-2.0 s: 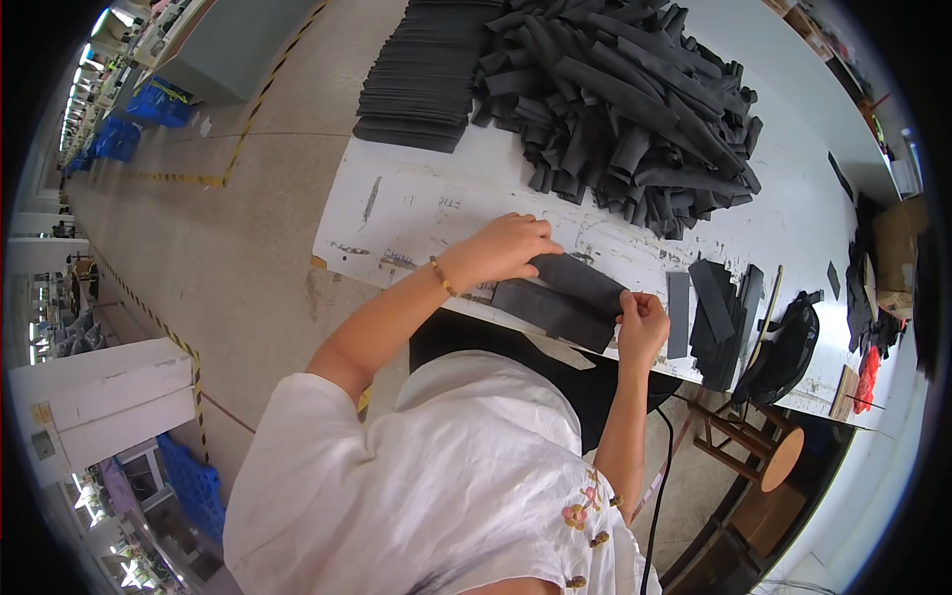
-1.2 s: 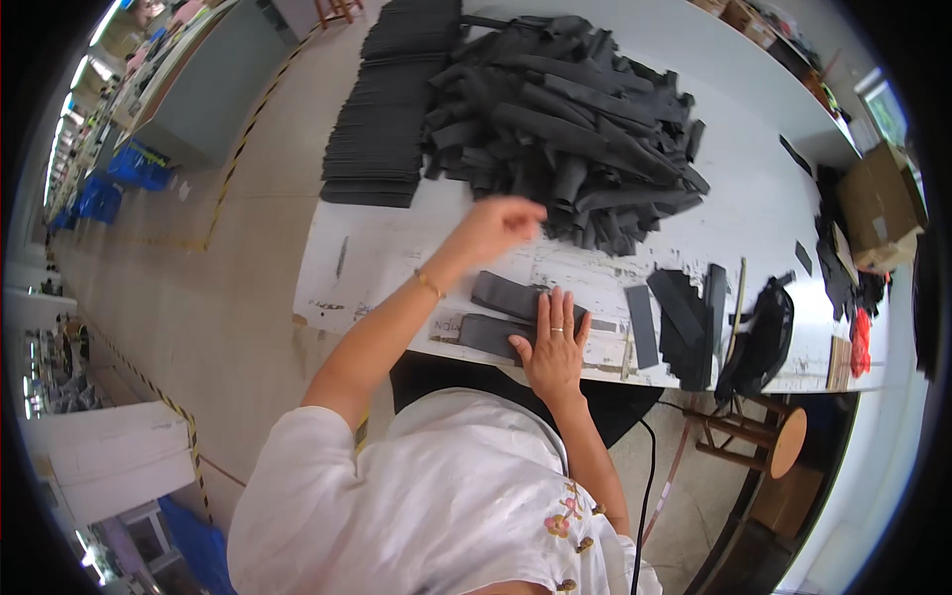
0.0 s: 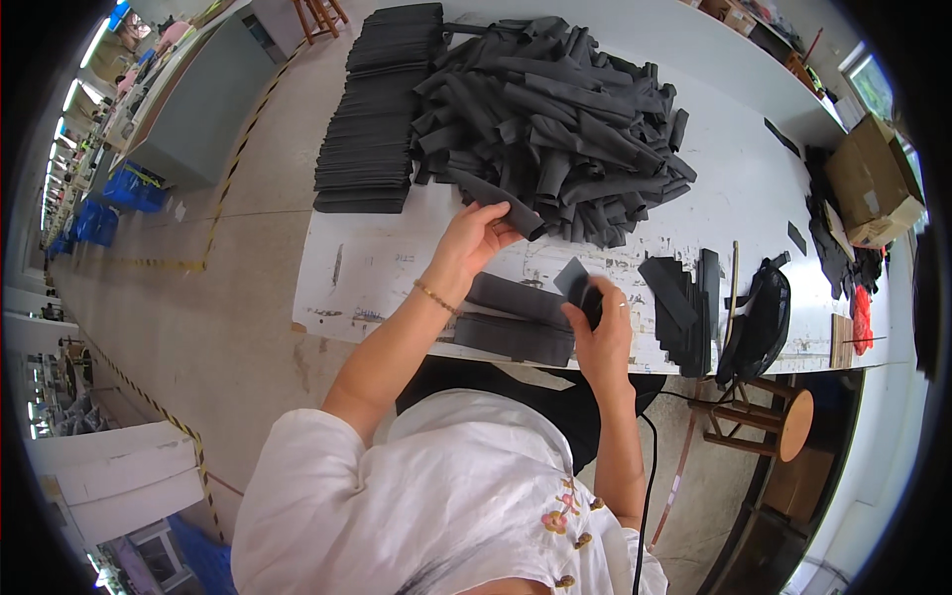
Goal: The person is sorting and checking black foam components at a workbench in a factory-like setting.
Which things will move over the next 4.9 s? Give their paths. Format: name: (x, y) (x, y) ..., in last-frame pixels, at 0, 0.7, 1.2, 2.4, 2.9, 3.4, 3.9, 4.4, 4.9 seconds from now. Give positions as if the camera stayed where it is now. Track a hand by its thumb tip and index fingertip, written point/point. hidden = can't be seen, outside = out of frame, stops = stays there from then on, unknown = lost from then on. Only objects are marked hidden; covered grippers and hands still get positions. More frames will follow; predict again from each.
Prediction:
black fabric sleeve: (498, 202) (512, 218) (515, 218) (512, 210) (495, 223) (495, 230) (476, 240) stops
flat dark insert strip: (583, 295) (593, 281) (597, 278) (586, 286) (553, 292) hidden hidden hidden hidden
left hand: (502, 202)/(509, 200) (515, 217)/(522, 201) (522, 223)/(530, 201) (539, 237)/(530, 185) (535, 233)/(556, 244) (522, 220)/(545, 216) (506, 235)/(533, 231) (511, 240)/(537, 234) (514, 240)/(539, 236)
right hand: (567, 308)/(587, 292) (581, 284)/(587, 267) (584, 282)/(591, 265) (561, 283)/(586, 249) (545, 292)/(557, 273) (555, 301)/(561, 292) (552, 305)/(559, 302) (549, 303)/(555, 299) (546, 298)/(552, 295)

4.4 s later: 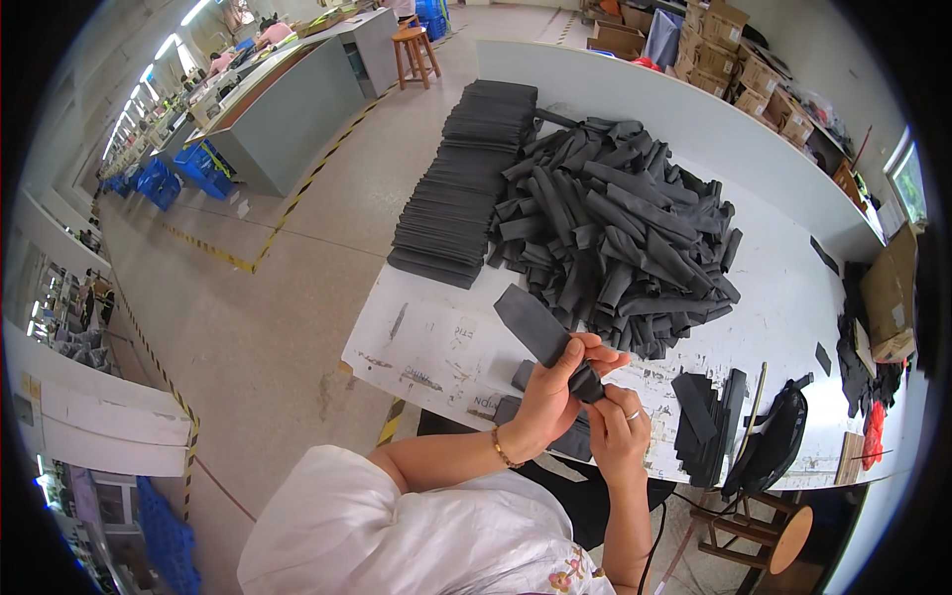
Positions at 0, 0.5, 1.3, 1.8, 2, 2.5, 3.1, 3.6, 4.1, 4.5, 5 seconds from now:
black fabric sleeve: (544, 336) (544, 338) (576, 356) (571, 372) (573, 373) (572, 375) (569, 386) (562, 395) stops
black fabric sleeve: hidden hidden hidden hidden hidden hidden hidden hidden (543, 205) (520, 269) (541, 300)
flat dark insert strip: (695, 408) (695, 408) (695, 408) (695, 408) (695, 408) (695, 408) (695, 408) (695, 408) (693, 399) (674, 383) (598, 381)
left hand: (572, 343)/(595, 342) (575, 344)/(596, 344) (554, 316)/(579, 315) (540, 325)/(539, 328) (541, 323)/(546, 324) (535, 327)/(541, 335) (538, 350)/(533, 356) (535, 237)/(535, 242) (543, 212)/(541, 214) (525, 274)/(524, 272) (549, 305)/(558, 303)
right hand: (590, 403)/(598, 401) (589, 398)/(595, 397) (625, 388)/(622, 393) (622, 388)/(619, 399) (624, 389)/(621, 399) (628, 380)/(621, 388) (617, 393)/(621, 394) (687, 422)/(691, 421) (688, 412)/(696, 405) (664, 393)/(677, 385) (596, 396)/(609, 372)

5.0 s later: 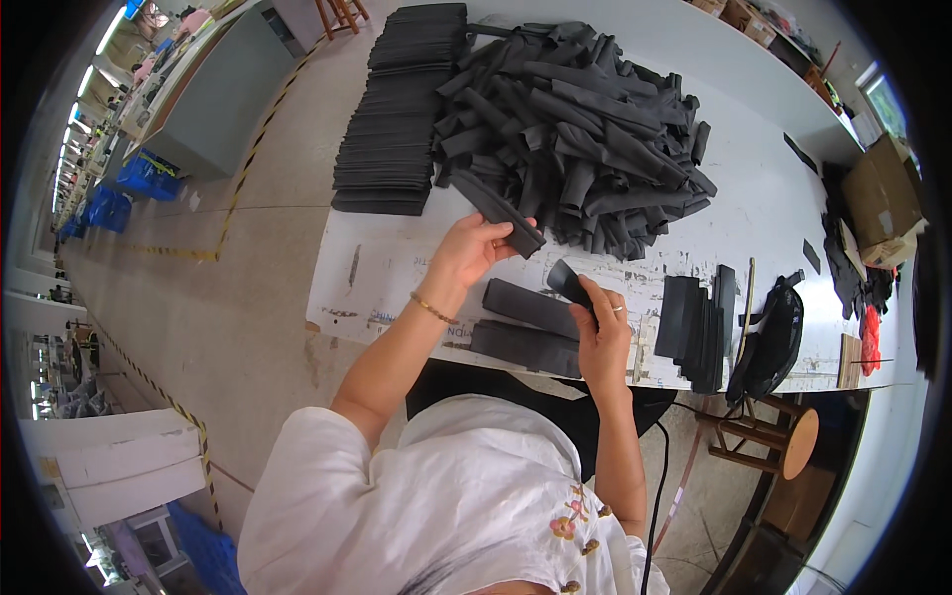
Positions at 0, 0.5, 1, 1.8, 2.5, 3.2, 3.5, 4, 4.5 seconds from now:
black fabric sleeve: (498, 213) (518, 217) (510, 202) (496, 223) (508, 229) (502, 243) (502, 245) (494, 234) (536, 314)
flat dark insert strip: (574, 290) (595, 286) (591, 287) (549, 301) hidden hidden hidden hidden hidden
left hand: (507, 216)/(517, 212) (525, 219)/(530, 217) (543, 235)/(532, 217) (530, 226)/(544, 237) (521, 206)/(548, 205) (533, 246)/(560, 243) (534, 247)/(562, 245) (504, 217)/(535, 212) (498, 279)/(503, 266)
right hand: (576, 307)/(585, 279) (584, 292)/(581, 271) (566, 287)/(577, 254) (544, 308)/(557, 295) (565, 311)/(573, 306) (563, 310)/(567, 306) (560, 310)/(565, 305) (614, 293)/(612, 279) (597, 325)/(597, 330)

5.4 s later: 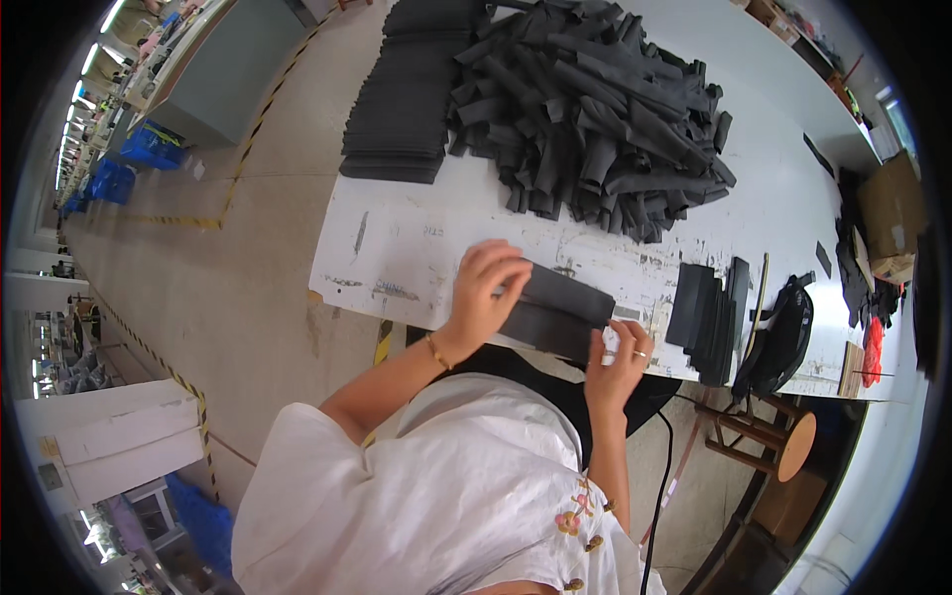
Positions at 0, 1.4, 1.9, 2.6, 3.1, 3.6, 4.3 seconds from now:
black fabric sleeve: hidden (597, 148) (549, 190) (548, 216) (537, 203) (524, 216) (502, 205)
flat dark insert strip: (687, 305) (679, 297) (630, 296) (624, 294) (629, 294) (584, 290) hidden
left hand: (525, 274)/(528, 264) (588, 149)/(596, 146) (549, 192)/(553, 178) (552, 195)/(558, 196) (559, 218)/(569, 194) (566, 221)/(584, 224) (561, 237)/(586, 246)
right hand: (599, 335)/(616, 323) (666, 315)/(669, 314) (607, 309)/(630, 300) (597, 293)/(602, 268) (591, 287)/(618, 251) (575, 295)/(593, 273) (566, 285)/(571, 275)

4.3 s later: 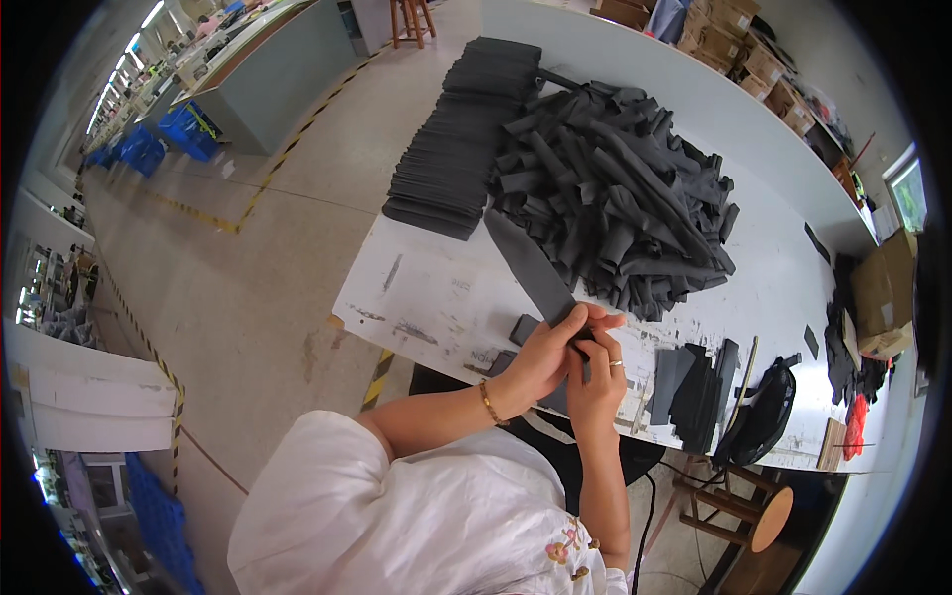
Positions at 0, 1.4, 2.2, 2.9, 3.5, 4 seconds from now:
black fabric sleeve: (535, 272) (550, 285) (567, 326) (572, 355) stops
black fabric sleeve: hidden hidden hidden hidden (663, 199) (570, 247)
flat dark insert strip: (674, 378) (674, 378) (674, 378) (667, 374) (673, 388) (631, 348)
left hand: (581, 307)/(600, 317) (578, 296)/(606, 299) (532, 279)/(540, 285) (583, 225)/(579, 222) (641, 184)/(642, 181) (570, 234)/(570, 218)
right hand: (578, 349)/(584, 341) (579, 352)/(590, 350) (613, 349)/(617, 353) (658, 390)/(674, 387) (676, 394)/(683, 388) (616, 359)/(635, 358)

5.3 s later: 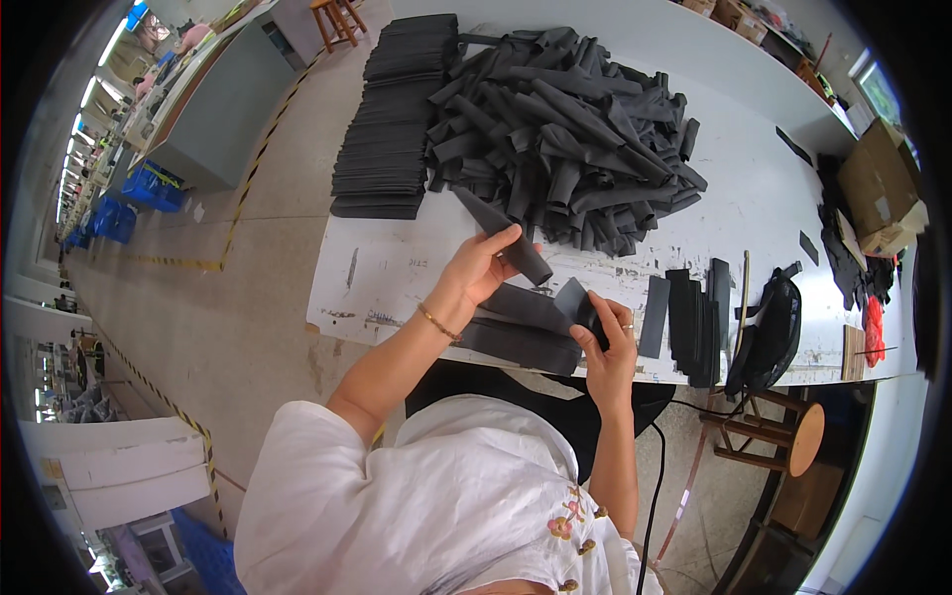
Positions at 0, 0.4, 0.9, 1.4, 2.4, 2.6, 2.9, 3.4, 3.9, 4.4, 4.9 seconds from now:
black fabric sleeve: (503, 235) (505, 232) (512, 238) (510, 232) (489, 226) (499, 234) (497, 238) (495, 240) (502, 248) (533, 301) (531, 309)
left hand: (513, 225)/(518, 229) (515, 222)/(523, 225) (520, 229)/(533, 220) (528, 231)/(538, 211) (554, 259)/(573, 255) (518, 218)/(542, 208) (531, 241)/(556, 230) (530, 244)/(555, 234) (510, 232)/(541, 217) (496, 266)/(497, 258) (512, 204)/(512, 196)
right hand: (575, 327)/(592, 295) (573, 320)/(575, 295) (580, 313)/(578, 289) (574, 306)/(583, 273) (555, 311)/(561, 298) (567, 311)/(571, 301) (566, 309)/(570, 302) (560, 309)/(564, 303) (586, 285)/(581, 273) (593, 307)/(595, 309) (633, 322)/(647, 319)

